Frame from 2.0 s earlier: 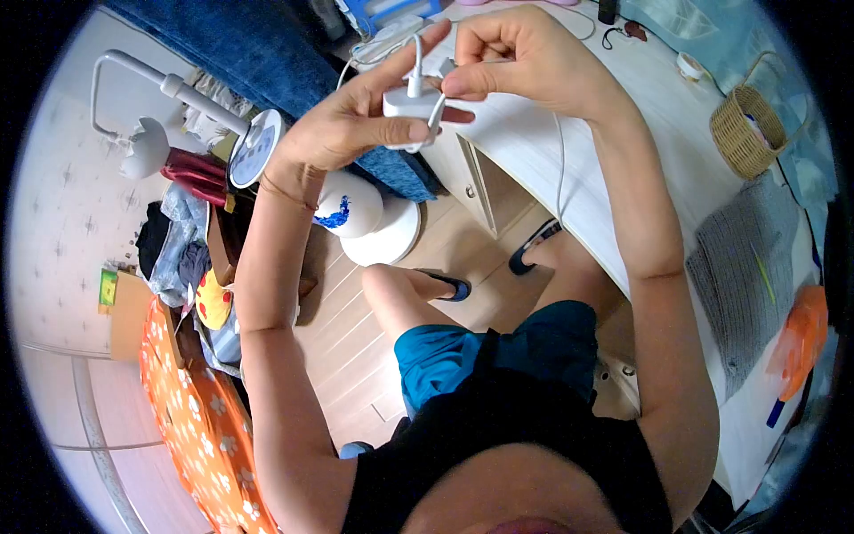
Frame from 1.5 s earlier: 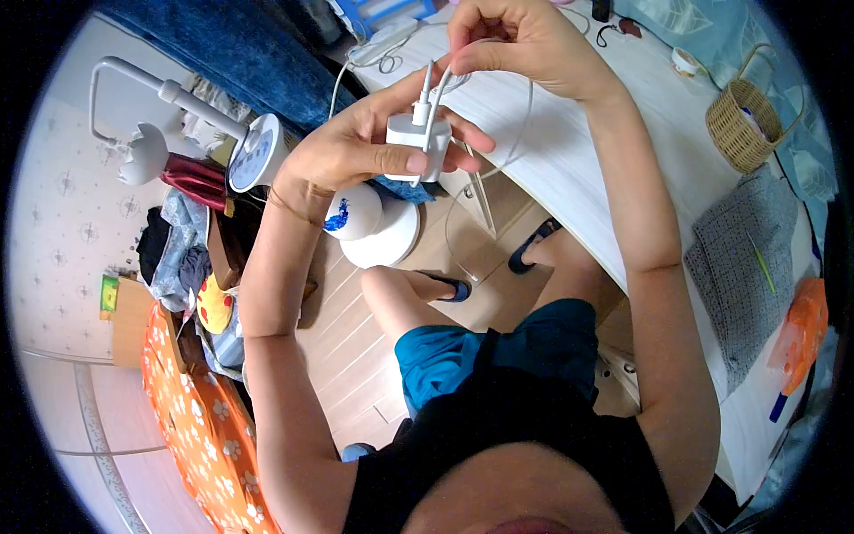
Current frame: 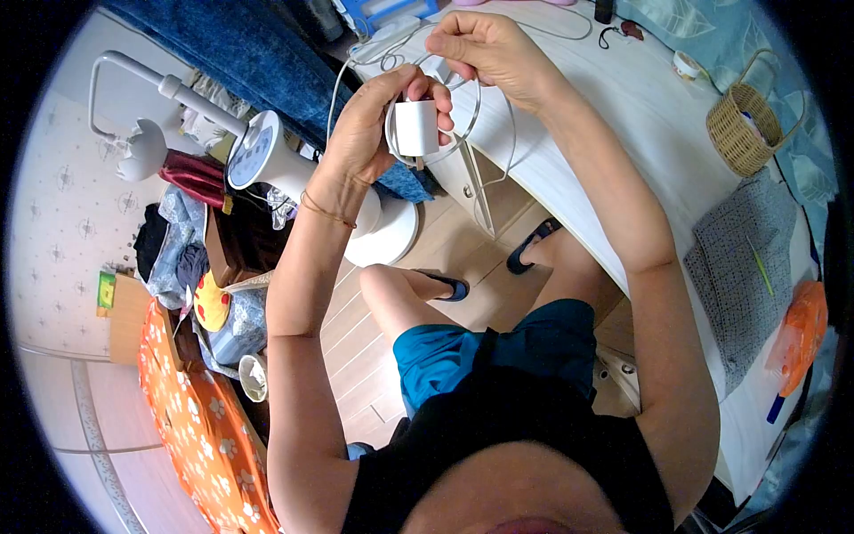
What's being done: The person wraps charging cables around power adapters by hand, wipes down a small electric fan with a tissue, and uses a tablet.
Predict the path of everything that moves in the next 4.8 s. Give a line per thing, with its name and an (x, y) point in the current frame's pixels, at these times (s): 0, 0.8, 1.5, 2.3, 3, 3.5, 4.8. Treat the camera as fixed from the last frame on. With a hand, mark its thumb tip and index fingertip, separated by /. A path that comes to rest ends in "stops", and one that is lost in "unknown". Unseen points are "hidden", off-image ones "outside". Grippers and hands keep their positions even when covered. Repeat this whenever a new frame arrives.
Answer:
white charger with long cable: (416, 127) (271, 71) (333, 64) (442, 137) (410, 120) (422, 110) (284, 58)
left hand: (405, 64)/(413, 98) (223, 47)/(239, 56) (292, 24)/(324, 32) (431, 64)/(441, 105) (376, 40)/(402, 78) (386, 43)/(412, 72) (229, 43)/(273, 22)
right hand: (426, 40)/(428, 55) (400, 104)/(409, 113) (401, 176)/(420, 162) (456, 51)/(468, 54) (434, 41)/(451, 70) (441, 23)/(454, 61) (414, 67)/(384, 63)

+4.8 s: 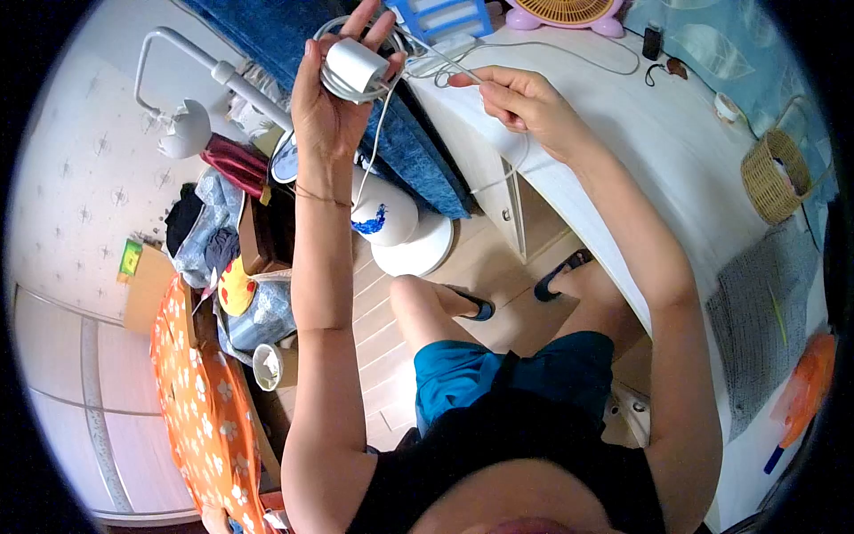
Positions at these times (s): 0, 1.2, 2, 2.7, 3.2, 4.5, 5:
white charger with long cable: (355, 65) (528, 153) (431, 99) (469, 76) (474, 86) (442, 98) (454, 112)
left hand: (303, 42)/(349, 29) (527, 124)/(566, 111) (351, 60)/(411, 60) (409, 50)/(444, 59) (428, 38)/(451, 48) (389, 43)/(421, 42) (404, 50)/(439, 43)
right hand: (478, 92)/(448, 84) (532, 82)/(539, 81) (487, 88)/(467, 75) (514, 48)/(492, 50) (510, 53)/(486, 50) (532, 82)/(490, 95) (527, 42)/(522, 56)

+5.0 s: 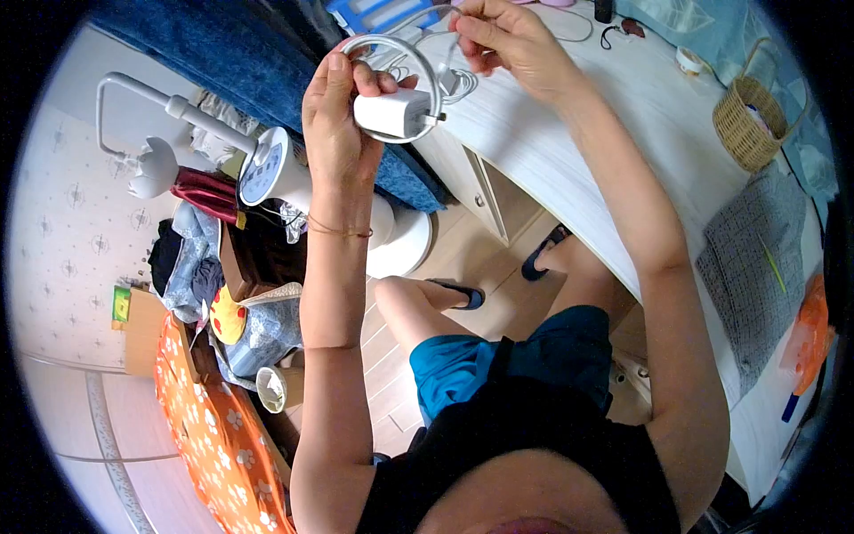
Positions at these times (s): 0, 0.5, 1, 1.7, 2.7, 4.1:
white charger with long cable: (392, 109) (391, 104) (379, 89) (352, 83) (405, 89) (405, 96)
left hand: (329, 57)/(365, 42) (323, 51)/(356, 28) (317, 45)/(341, 26) (288, 56)/(304, 40) (344, 33)/(370, 15) (350, 45)/(374, 31)
right hand: (459, 23)/(456, 39) (468, 18)/(449, 28) (427, 56)/(411, 59) (434, 94)/(409, 80) (443, 44)/(426, 62) (456, 36)/(448, 59)

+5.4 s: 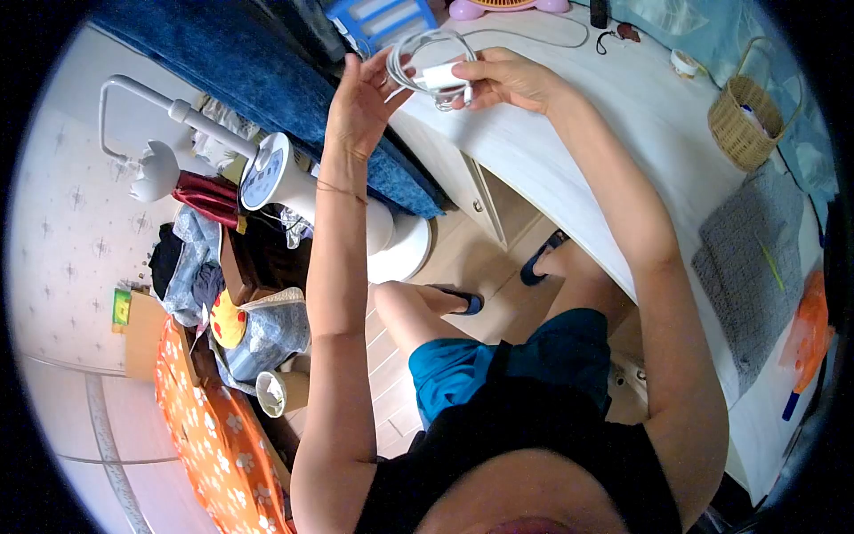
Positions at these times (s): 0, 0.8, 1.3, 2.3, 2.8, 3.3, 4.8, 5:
white charger with long cable: (439, 75) (483, 101) (527, 95) (521, 94) (521, 87) (505, 84) outside outside
small white charger with coiled cable: hidden (451, 87) (451, 87) (476, 106) (474, 108) (472, 107) (383, 28) outside
left hand: (361, 55)/(395, 50) (454, 105)/(465, 106) (440, 89)/(441, 81) (483, 140)/(485, 124) (483, 137)/(482, 119) (485, 129)/(482, 114) (379, 33)/(377, 32) outside
right hand: (455, 70)/(448, 78) (500, 80)/(496, 95) (535, 76)/(535, 87) (532, 68)/(533, 67) (524, 116)/(525, 112) (509, 111)/(507, 108) outside outside

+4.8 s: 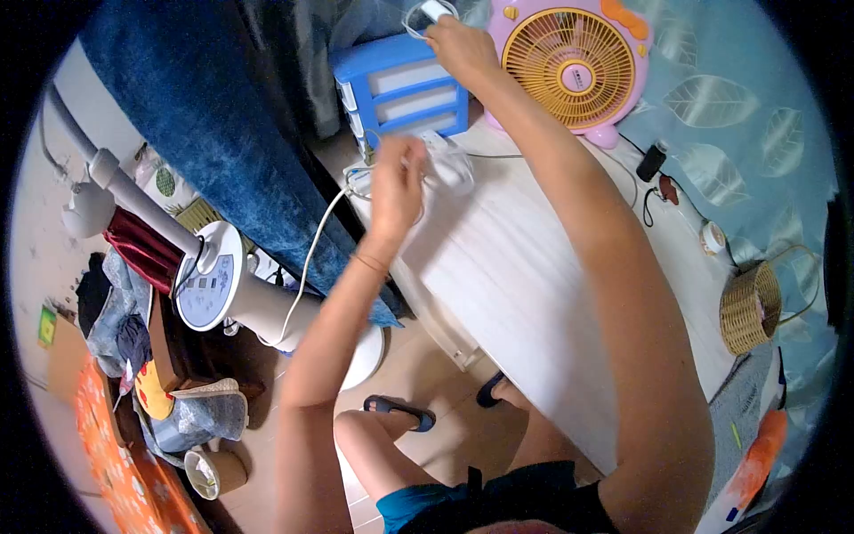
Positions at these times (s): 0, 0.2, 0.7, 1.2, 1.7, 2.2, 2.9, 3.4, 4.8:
small white charger with coiled cable: (440, 160) (368, 27) hidden hidden hidden hidden hidden hidden hidden
white power strip: (367, 176) (367, 176) (367, 176) (409, 189) (404, 224) (403, 232) (433, 252) (454, 242) (389, 284)
gray fan power cord with plug: (494, 156) (494, 156) (494, 156) (511, 232) (539, 352) (494, 351) (505, 168) (582, 236) (604, 361)
left hand: (420, 151)/(416, 147) (351, 24)/(350, 18) (339, 70)/(338, 64) (383, 212)/(358, 182) (387, 235)/(357, 227) (376, 246)/(343, 217) (375, 271)/(378, 229) (409, 261)/(389, 221) (486, 302)/(483, 280)
right hand: (433, 39)/(433, 37) (423, 42)/(423, 40) (433, 113)/(424, 105) (439, 261)/(444, 252) (566, 331)/(559, 322) (514, 341)/(516, 333) (527, 156)/(524, 169) (580, 122)/(570, 120) (582, 354)/(585, 334)

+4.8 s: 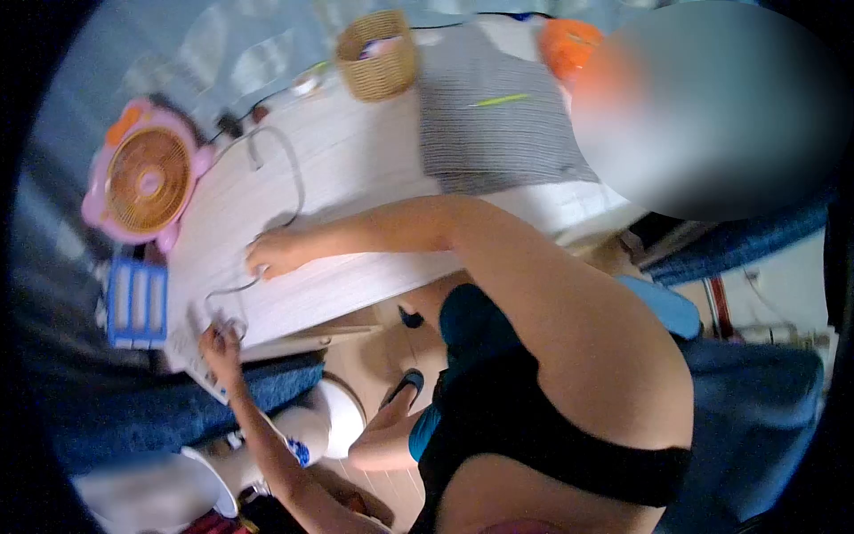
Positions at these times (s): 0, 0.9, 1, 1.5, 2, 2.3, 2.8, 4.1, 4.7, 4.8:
gray fan power cord with plug: (254, 280) (263, 264) (263, 269) (241, 289) (200, 334) (192, 308) (251, 246) (231, 359) stops
orange plastic tissue pack: (576, 53) (587, 55) (582, 53) (573, 62) (573, 62) (573, 62) (573, 62) (508, 72) (454, 140) (474, 141)
white tissue: hidden hidden hidden hidden hidden hidden hidden (417, 98) (322, 290) (351, 282)
left hand: (228, 329)/(217, 324) (199, 327)/(195, 325) (199, 327)/(194, 326) (158, 367)/(159, 366) (125, 321)/(128, 321) (124, 311)/(128, 312) (201, 289)/(192, 291) (293, 312)/(260, 268) (264, 342)/(269, 337) (292, 324)/(298, 319)
right hand: (268, 283)/(255, 276) (595, 95)/(608, 83) (592, 87)/(605, 79) (290, 283)/(266, 268) (175, 311)/(167, 289) (172, 292)/(174, 277) (370, 240)/(341, 218) (583, 38)/(566, 21) (535, 97)/(532, 101) (552, 96)/(548, 99)

